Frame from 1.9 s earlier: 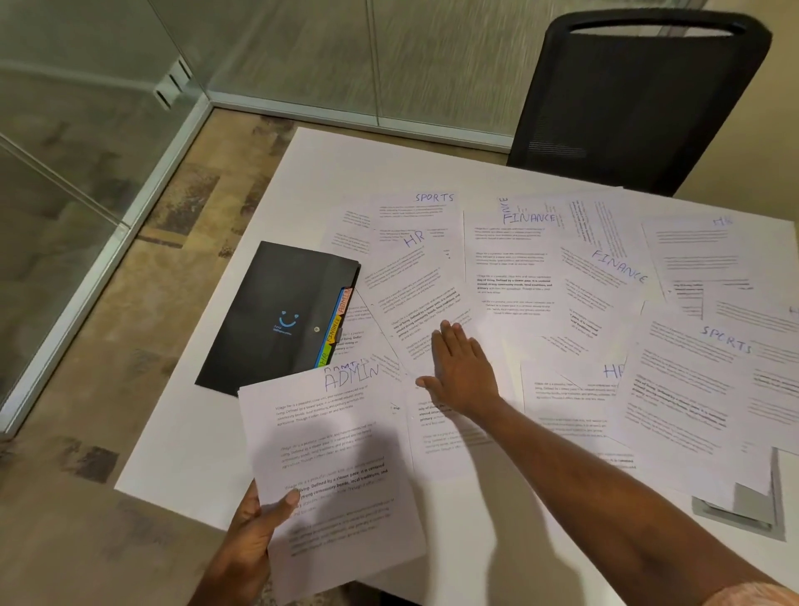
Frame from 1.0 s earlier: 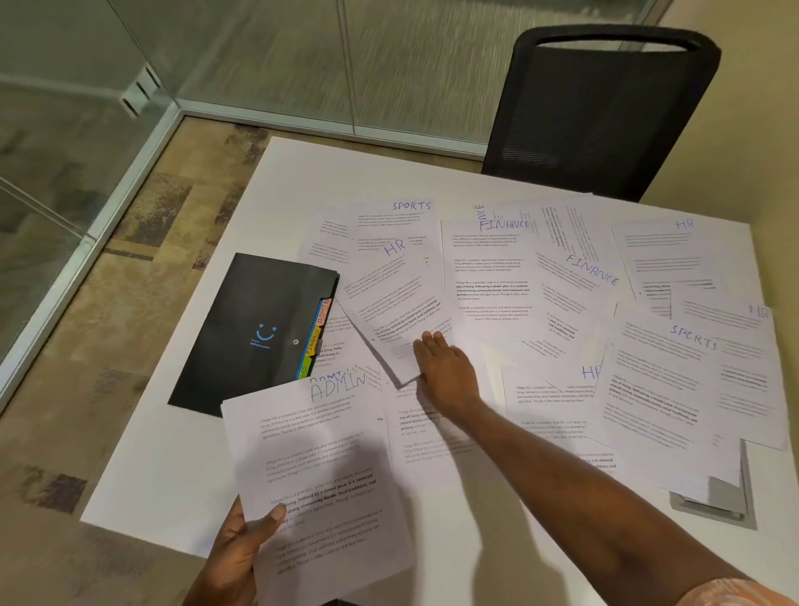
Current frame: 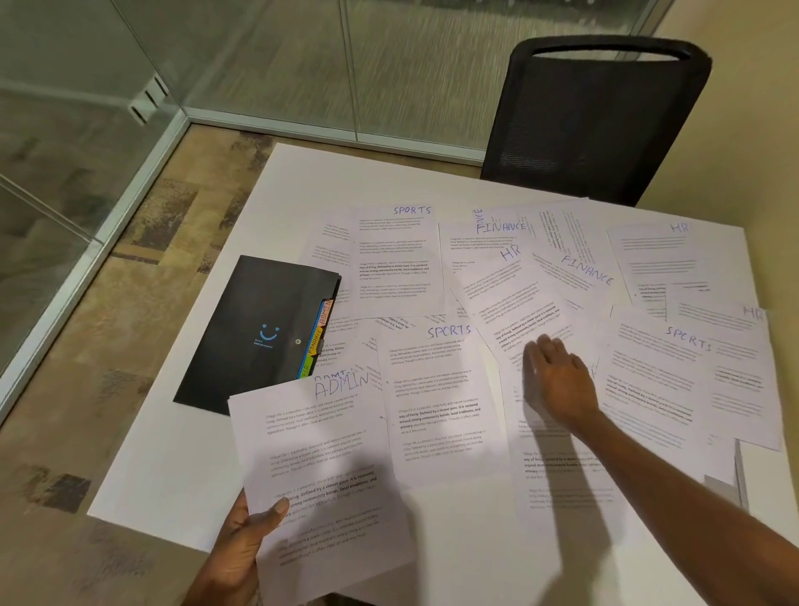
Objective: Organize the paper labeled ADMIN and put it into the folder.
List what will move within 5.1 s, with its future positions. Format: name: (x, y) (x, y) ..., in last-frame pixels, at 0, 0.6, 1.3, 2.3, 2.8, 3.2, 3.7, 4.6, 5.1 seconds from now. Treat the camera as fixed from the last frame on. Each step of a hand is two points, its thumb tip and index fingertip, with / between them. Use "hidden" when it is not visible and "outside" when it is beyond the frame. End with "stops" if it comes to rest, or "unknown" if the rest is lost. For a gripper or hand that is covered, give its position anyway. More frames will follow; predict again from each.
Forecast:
stack of ADMIN papers: (322, 487) (313, 494) (297, 499) (286, 495) (279, 497) (278, 502) (264, 515) stops
sheet labeled SPORTS: (439, 400) (453, 416) (482, 406) stops
sheet labeled SPORTS with upside-down print: (393, 327) (393, 327) (401, 357) (399, 386) (415, 378) stops
printed white sheet: (353, 344) (353, 344) (353, 344) (353, 344) (353, 344) (349, 390) (350, 387) (347, 383) (345, 379)
left hand: (288, 507)/(281, 469) (279, 512)/(270, 475) (259, 526)/(250, 485) (251, 521)/(242, 485) (245, 522)/(237, 488) (244, 524)/(237, 490) (228, 544)/(223, 506) (234, 548)/(224, 512) (234, 541)/(221, 507)
right hand: (535, 379)/(532, 352) (488, 451)/(473, 399) (408, 437)/(396, 393) (439, 440)/(428, 434) (411, 446)/(405, 415) (374, 468)/(377, 413) (368, 459)/(371, 421) (360, 449)/(370, 418) (376, 436)/(355, 398)

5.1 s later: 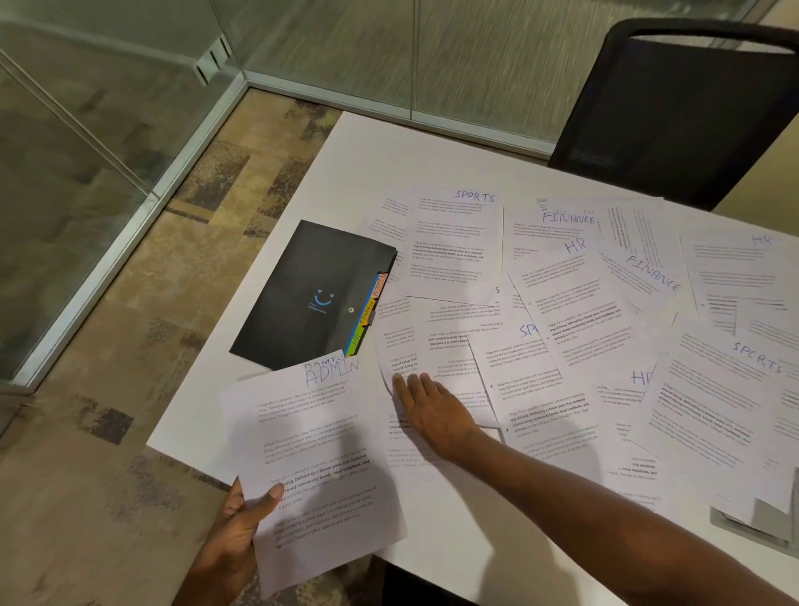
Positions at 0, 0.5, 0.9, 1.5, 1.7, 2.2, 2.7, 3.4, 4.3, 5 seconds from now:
stack of ADMIN papers: (313, 469) (306, 466) (307, 466) (309, 464) (305, 462) (302, 467) (295, 473) (326, 454) (418, 419) (554, 485)
sheet labeled SPORTS: (539, 400) (550, 389) (593, 396) stops
sheet labeled SPORTS with upside-down print: (454, 356) (471, 336) (506, 318) (509, 341) stops
printed white sheet: (402, 350) (417, 334) (460, 312) (446, 346) (449, 357) (461, 347) stops
sheet labeled SPORTS: (451, 245) (451, 245) (460, 241) stops
left hand: (282, 488)/(271, 455) (278, 488)/(266, 454) (279, 489)/(270, 456) (279, 483)/(269, 452) (276, 484)/(268, 453) (273, 488)/(267, 458) (265, 497)/(261, 462) (308, 473)/(302, 440) (404, 442)/(393, 400) (520, 496)/(512, 434)
right hand: (421, 411)/(404, 371) (458, 369)/(452, 358) (525, 348)/(518, 338) (494, 414)/(463, 367) (483, 433)/(458, 387) (398, 490)/(412, 417) (402, 486)/(398, 438) (429, 491)/(394, 441) (422, 557)/(417, 467) (606, 484)/(586, 449)

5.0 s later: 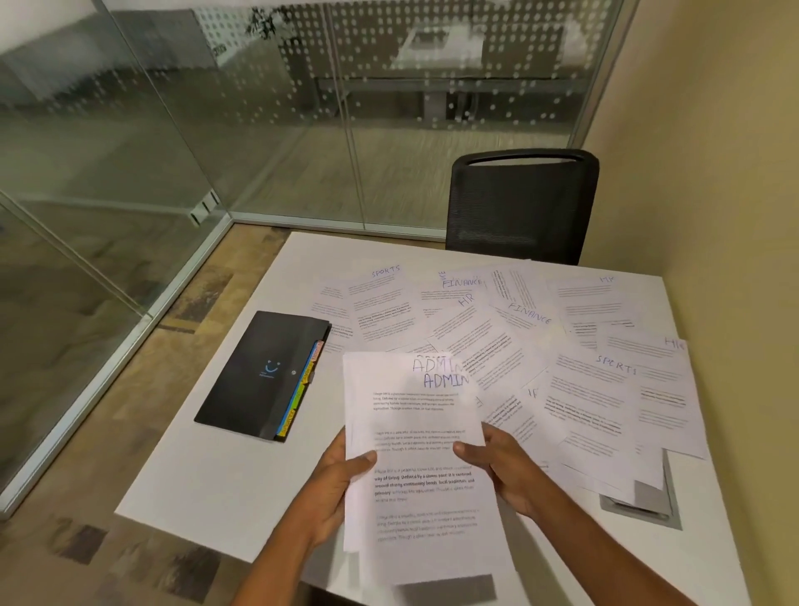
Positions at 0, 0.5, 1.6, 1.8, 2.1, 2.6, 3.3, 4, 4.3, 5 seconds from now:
stack of ADMIN papers: (416, 460) (423, 420) (422, 419) (426, 417) (430, 418) (419, 411) (423, 417) (429, 430) (432, 441) (356, 404)
sheet labeled ADMIN: (428, 470) (427, 428) hidden hidden hidden hidden hidden hidden hidden hidden
left hand: (383, 465)/(381, 425) (389, 432)/(385, 413) (402, 415)/(397, 399) (402, 419)/(395, 399) (402, 419)/(395, 401) (381, 391)/(389, 382) (368, 393)/(383, 388) (382, 407)/(387, 397) (374, 412)/(383, 405) (315, 395)/(322, 382)
right hand: (453, 453)/(448, 436) (457, 436)/(460, 404) (447, 438)/(456, 416) (442, 438)/(454, 414) (444, 441)/(453, 413) (464, 416)/(472, 408) (469, 427)/(467, 416) (473, 438)/(474, 418) (473, 447)/(472, 428) (371, 424)/(387, 398)

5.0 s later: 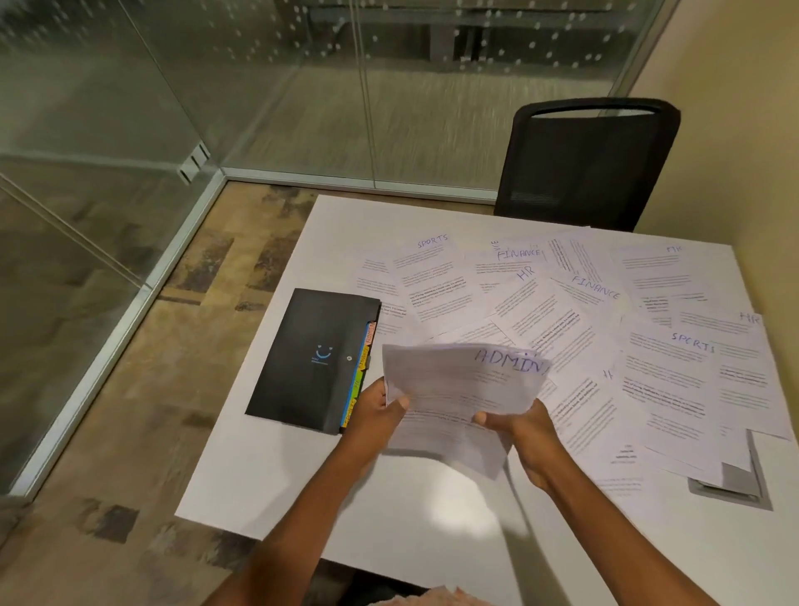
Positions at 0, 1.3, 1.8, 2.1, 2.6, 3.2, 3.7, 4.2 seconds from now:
stack of ADMIN papers: (456, 404) (437, 399) (422, 365) (414, 366) (442, 377) (438, 371) (431, 363) (423, 356)
left hand: (410, 396)/(415, 381) (400, 392)/(397, 374) (387, 373)/(387, 360) (379, 360)/(379, 356) (363, 385)/(321, 351) (333, 367)/(322, 352) (305, 356)/(307, 356) (307, 358)/(306, 354)
right hand: (475, 425)/(484, 394) (447, 417)/(465, 391) (456, 392)/(458, 379) (451, 388)/(452, 377) (474, 401)/(478, 389) (471, 396)/(474, 385) (463, 390)/(466, 377) (457, 384)/(460, 373)

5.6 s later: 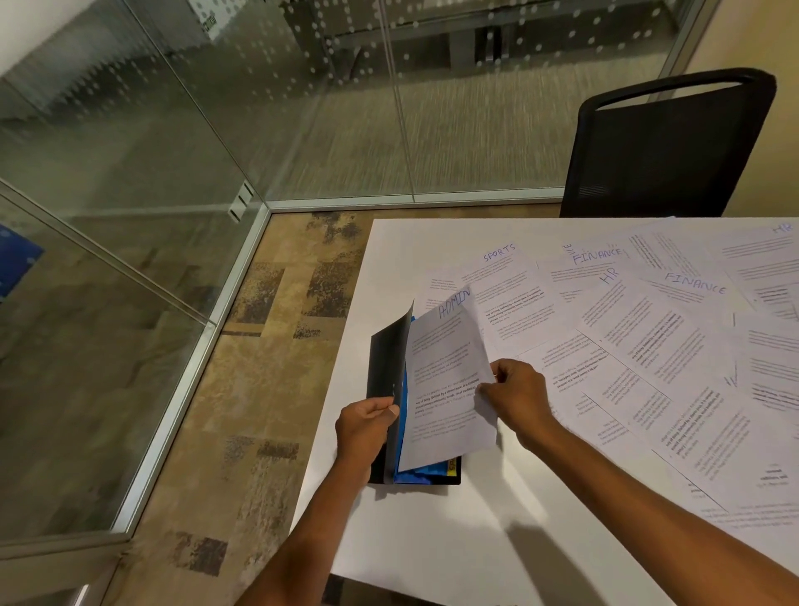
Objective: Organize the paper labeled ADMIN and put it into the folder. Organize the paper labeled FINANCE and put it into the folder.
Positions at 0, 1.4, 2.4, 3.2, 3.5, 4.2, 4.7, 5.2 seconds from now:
stack of ADMIN papers: (444, 382) (426, 404) (414, 401) (418, 407) (420, 407) (422, 412) (416, 409) hidden
black folder with colored tabs: (402, 400) (404, 410) (407, 411) (415, 417) (416, 416) (401, 412) (376, 415) (374, 416)
left hand: (395, 406)/(390, 399) (395, 414)/(393, 411) (392, 415)/(394, 413) (395, 414)/(396, 414) (397, 414)/(399, 415) (405, 421)/(401, 425) (412, 429)/(409, 440) (424, 438)/(411, 432)
right hand: (480, 386)/(483, 385) (475, 419)/(444, 407) (447, 417)/(433, 410) (446, 433)/(432, 423) (448, 435)/(427, 426) (465, 439)/(434, 419) (513, 476)/(487, 459) (529, 480)/(506, 468)

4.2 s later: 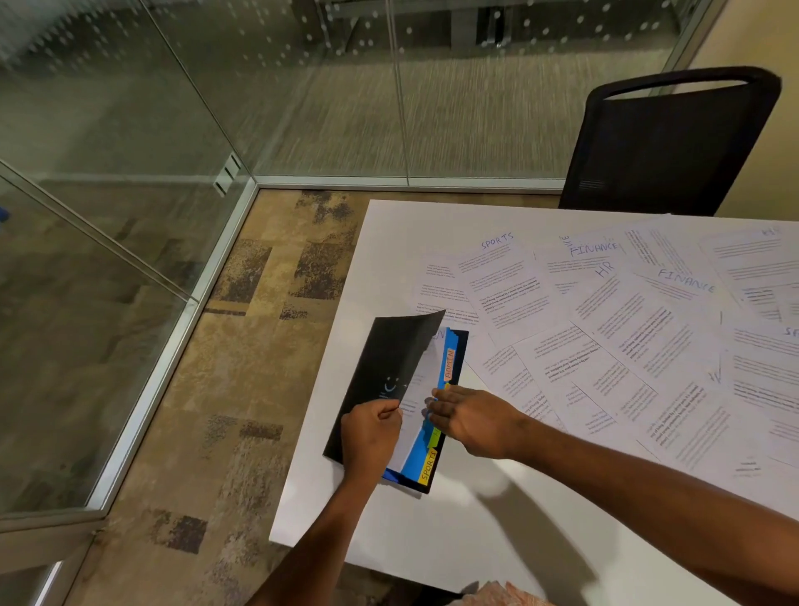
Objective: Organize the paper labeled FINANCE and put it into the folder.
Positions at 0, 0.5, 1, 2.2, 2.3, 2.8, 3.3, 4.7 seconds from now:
black folder with colored tabs: (395, 397) (367, 399) (364, 400) stops
sheet labeled FINANCE: (683, 296) (683, 296) (683, 296) (683, 296) (683, 296) (683, 296) (683, 296) (691, 276)
left hand: (400, 406)/(396, 410) (405, 414)/(402, 425) (416, 424)/(403, 417) (532, 437)/(543, 454) (547, 439)/(561, 454) (637, 438)/(650, 451) (695, 379)/(684, 374) (656, 352)/(651, 338)
right hand: (459, 426)/(428, 406) (504, 463)/(478, 446) (519, 467)/(497, 455) (649, 438)/(671, 451) (665, 436)/(686, 447) (746, 427)/(742, 418) (758, 367)/(757, 356) (730, 294)/(728, 292)

